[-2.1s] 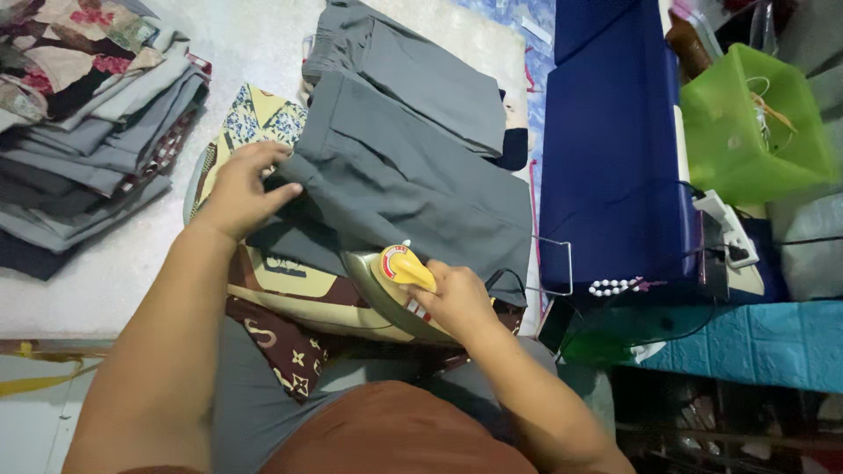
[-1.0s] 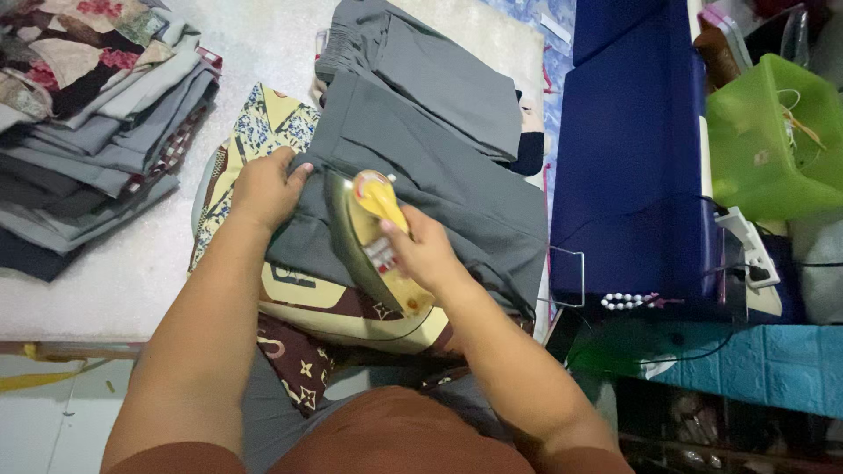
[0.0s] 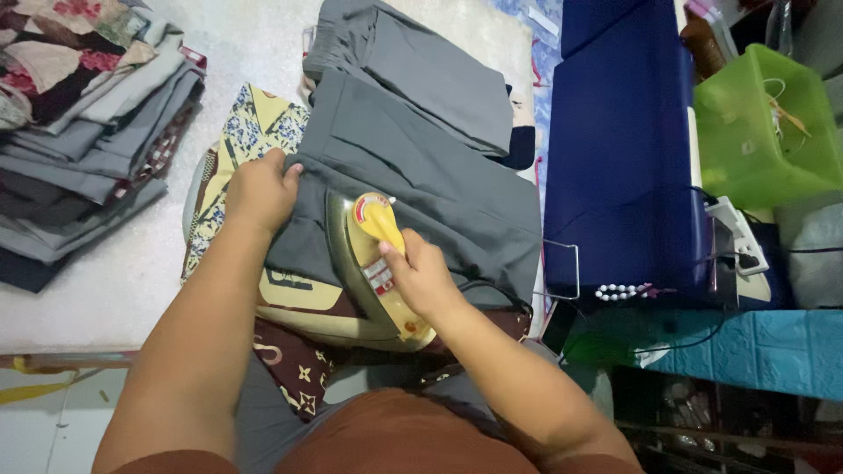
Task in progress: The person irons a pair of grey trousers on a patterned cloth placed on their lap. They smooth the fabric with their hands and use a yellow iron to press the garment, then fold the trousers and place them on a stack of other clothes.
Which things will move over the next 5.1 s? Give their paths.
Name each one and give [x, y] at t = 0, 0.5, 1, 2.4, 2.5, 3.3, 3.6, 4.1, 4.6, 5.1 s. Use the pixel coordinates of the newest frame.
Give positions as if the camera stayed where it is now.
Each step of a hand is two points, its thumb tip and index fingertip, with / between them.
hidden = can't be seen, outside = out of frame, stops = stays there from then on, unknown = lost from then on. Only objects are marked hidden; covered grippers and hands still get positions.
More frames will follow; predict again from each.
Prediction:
yellow iron: [378, 267] [385, 268] [409, 268] [425, 252] [412, 247] [434, 268] [385, 241] [427, 262] [357, 274] [434, 290]
right hand: [384, 245]/[396, 256] [392, 245]/[407, 256] [416, 248]/[424, 259] [428, 233]/[442, 245] [419, 229]/[432, 239] [439, 253]/[457, 263] [387, 222]/[403, 230] [424, 246]/[436, 254] [359, 274]/[370, 279] [437, 285]/[438, 283]

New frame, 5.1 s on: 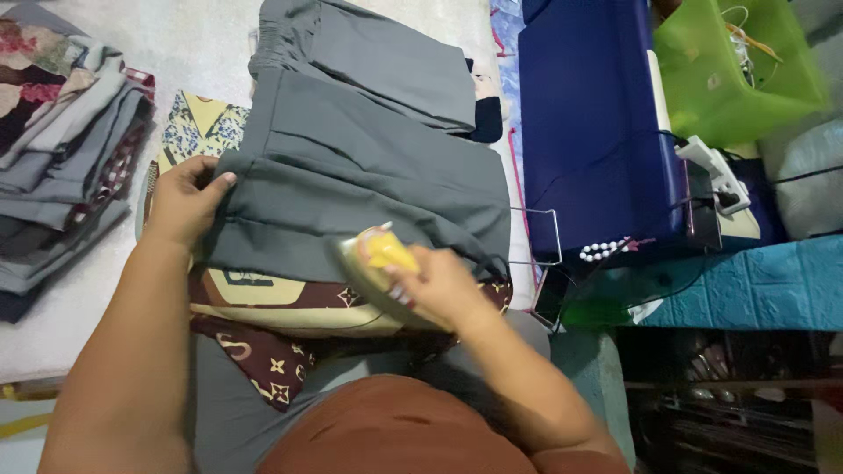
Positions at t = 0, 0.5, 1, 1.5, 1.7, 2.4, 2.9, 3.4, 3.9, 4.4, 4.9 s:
yellow iron: [389, 276] [481, 249] [506, 232] [507, 234] [500, 238] [403, 271] [390, 279] [369, 294] [355, 296] [301, 296] [366, 290]
left hand: [233, 179]/[229, 172] [239, 180]/[226, 163] [229, 181]/[217, 184] [219, 251]/[208, 243] [223, 270]/[203, 225] [229, 254]/[204, 256] [229, 245]/[206, 244] [222, 242]/[188, 250] [216, 244]/[186, 252] [224, 240]/[187, 237] [253, 240]/[210, 225]
right hand: [388, 271]/[394, 270] [487, 233]/[489, 233] [518, 211]/[524, 221] [517, 215]/[524, 225] [510, 219]/[518, 228] [399, 260]/[417, 260] [387, 263]/[419, 269] [368, 303]/[382, 278] [352, 306]/[373, 283] [301, 312]/[334, 289] [372, 298]/[392, 276]

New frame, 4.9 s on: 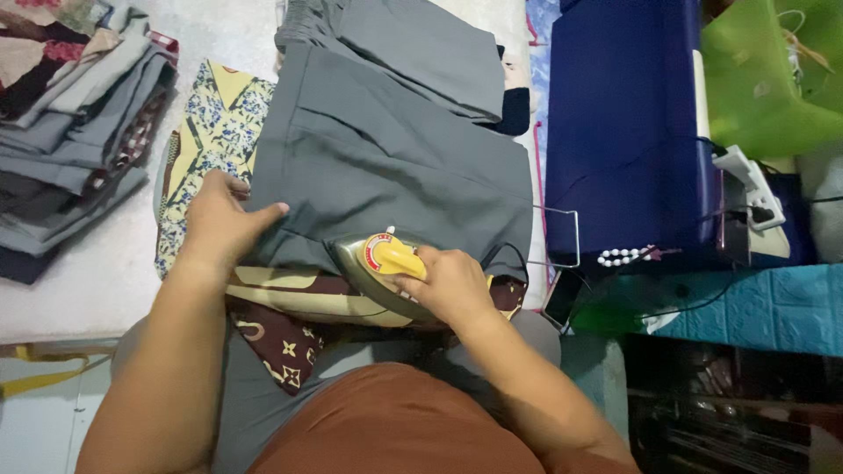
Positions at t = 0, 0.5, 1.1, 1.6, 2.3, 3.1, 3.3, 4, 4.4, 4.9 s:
yellow iron: [390, 273] [391, 272] [383, 273] [339, 261] [369, 273] [331, 213] [340, 231] [337, 239] [338, 237] [337, 226]
left hand: [282, 214]/[241, 195] [268, 213]/[243, 191] [267, 210]/[240, 192] [269, 213]/[246, 194] [283, 196]/[253, 186] [273, 188]/[255, 191] [273, 189]/[257, 192] [275, 189]/[261, 186] stops
right hand: [395, 280]/[415, 261] [396, 283]/[416, 257] [380, 285]/[404, 264] [338, 274]/[367, 258] [368, 287]/[393, 270] [341, 197]/[338, 160] [339, 211]/[342, 170] [342, 220]/[344, 180] [339, 219]/[341, 180] [339, 205]/[341, 169]

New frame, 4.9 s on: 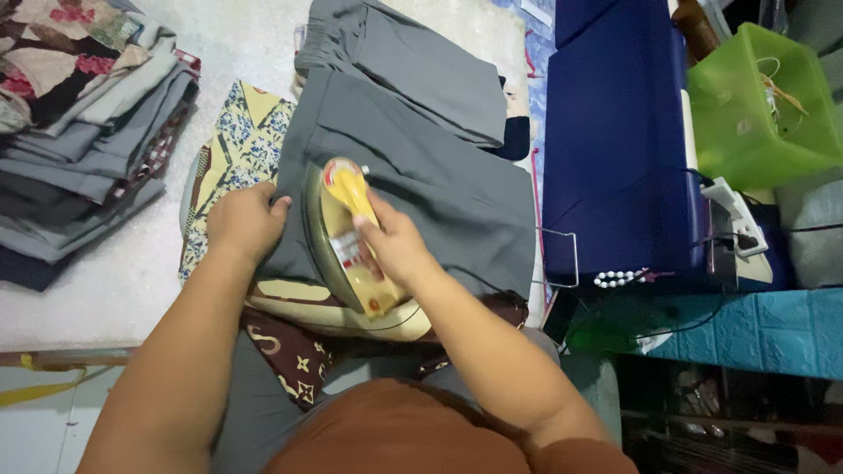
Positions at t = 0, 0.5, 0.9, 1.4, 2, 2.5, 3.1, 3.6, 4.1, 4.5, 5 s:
yellow iron: [352, 240] [341, 229] [343, 230] [356, 251] [350, 243] [348, 237] [427, 269] [399, 270] [575, 271] [575, 262] [563, 258]
grey trousers: [406, 192] [402, 192] [402, 191] [400, 191] [399, 192] [401, 193] [396, 191] [402, 193] [391, 199] [382, 200] [362, 201]
left hand: [286, 199]/[272, 194] [282, 194]/[270, 201] [281, 193]/[269, 200] [282, 193]/[269, 201] [283, 195]/[270, 203] [282, 195]/[269, 203] [283, 193]/[274, 198] [285, 190]/[272, 194] [276, 192]/[260, 192] [283, 215]/[245, 195] [243, 226]/[214, 218]
right hand: [355, 219]/[356, 185] [346, 208]/[356, 172] [348, 211]/[356, 178] [363, 235]/[365, 199] [358, 222]/[369, 188] [356, 216]/[367, 182] [434, 260]/[432, 231] [395, 265]/[415, 262] [575, 247]/[584, 253] [583, 238]/[590, 247] [574, 232]/[572, 243]

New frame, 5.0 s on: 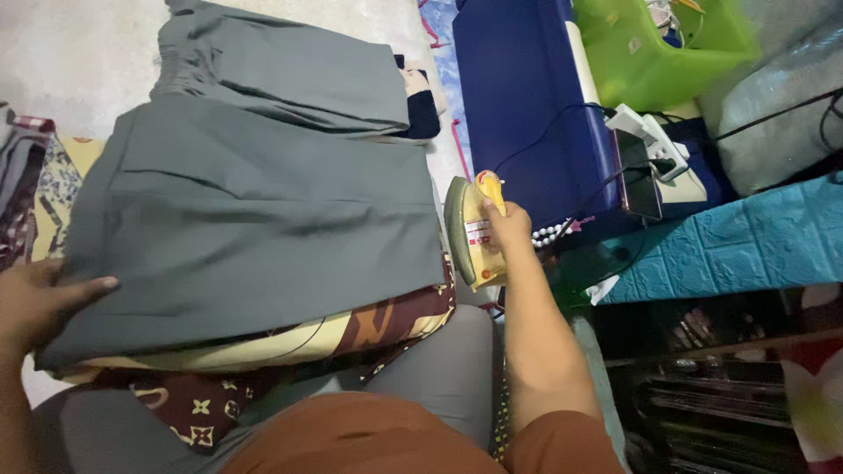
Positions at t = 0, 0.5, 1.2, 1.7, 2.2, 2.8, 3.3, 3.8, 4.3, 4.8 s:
grey trousers: [257, 224] [257, 229] [266, 223] [245, 233] [207, 258] [216, 244] [222, 237] [211, 221] [367, 196] [462, 163]
left hand: [116, 285]/[87, 284] [127, 299]/[67, 279] [144, 297]/[91, 276] [195, 275]/[164, 257] [202, 294]/[213, 276] [298, 328]/[279, 260] [341, 305]/[370, 269] [355, 239]/[354, 205] [406, 107]/[360, 12] [476, 30]/[482, 24]
right hand: [487, 201]/[492, 213] [418, 206]/[442, 197] [412, 208]/[432, 198] [360, 230]/[365, 216] [285, 366]/[268, 341] [339, 265]/[333, 240] [388, 253]/[363, 239] [412, 238]/[389, 242] [310, 276]/[318, 270] [461, 220]/[562, 209]

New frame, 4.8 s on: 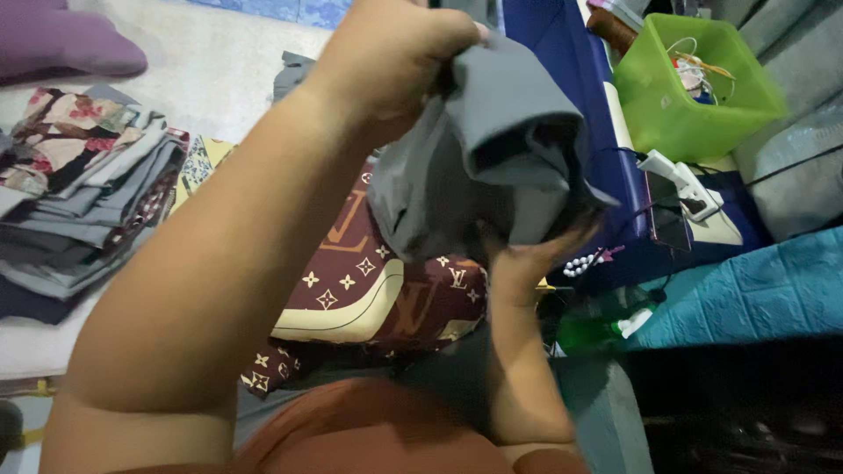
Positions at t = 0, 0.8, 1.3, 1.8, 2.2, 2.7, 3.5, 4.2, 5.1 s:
grey trousers: [481, 158] [399, 165] [327, 148] [311, 249] [316, 249] [306, 257] [312, 251] [322, 239] [336, 255]
left hand: [478, 37]/[484, 34] [383, 24]/outside [233, 146]/[229, 69] [203, 242]/[175, 205] [198, 221]/[166, 188] [194, 257]/[156, 228] [215, 292]/[204, 229] [225, 256]/[223, 185] [232, 301]/[221, 294]
right hand: [487, 226]/[577, 217] [446, 199]/[446, 188] [459, 225]/[446, 206] [404, 245]/[426, 229] [379, 248]/[397, 237] [398, 221]/[436, 201] [411, 241]/[420, 224] [421, 243]/[420, 200] [379, 211]/[397, 188]

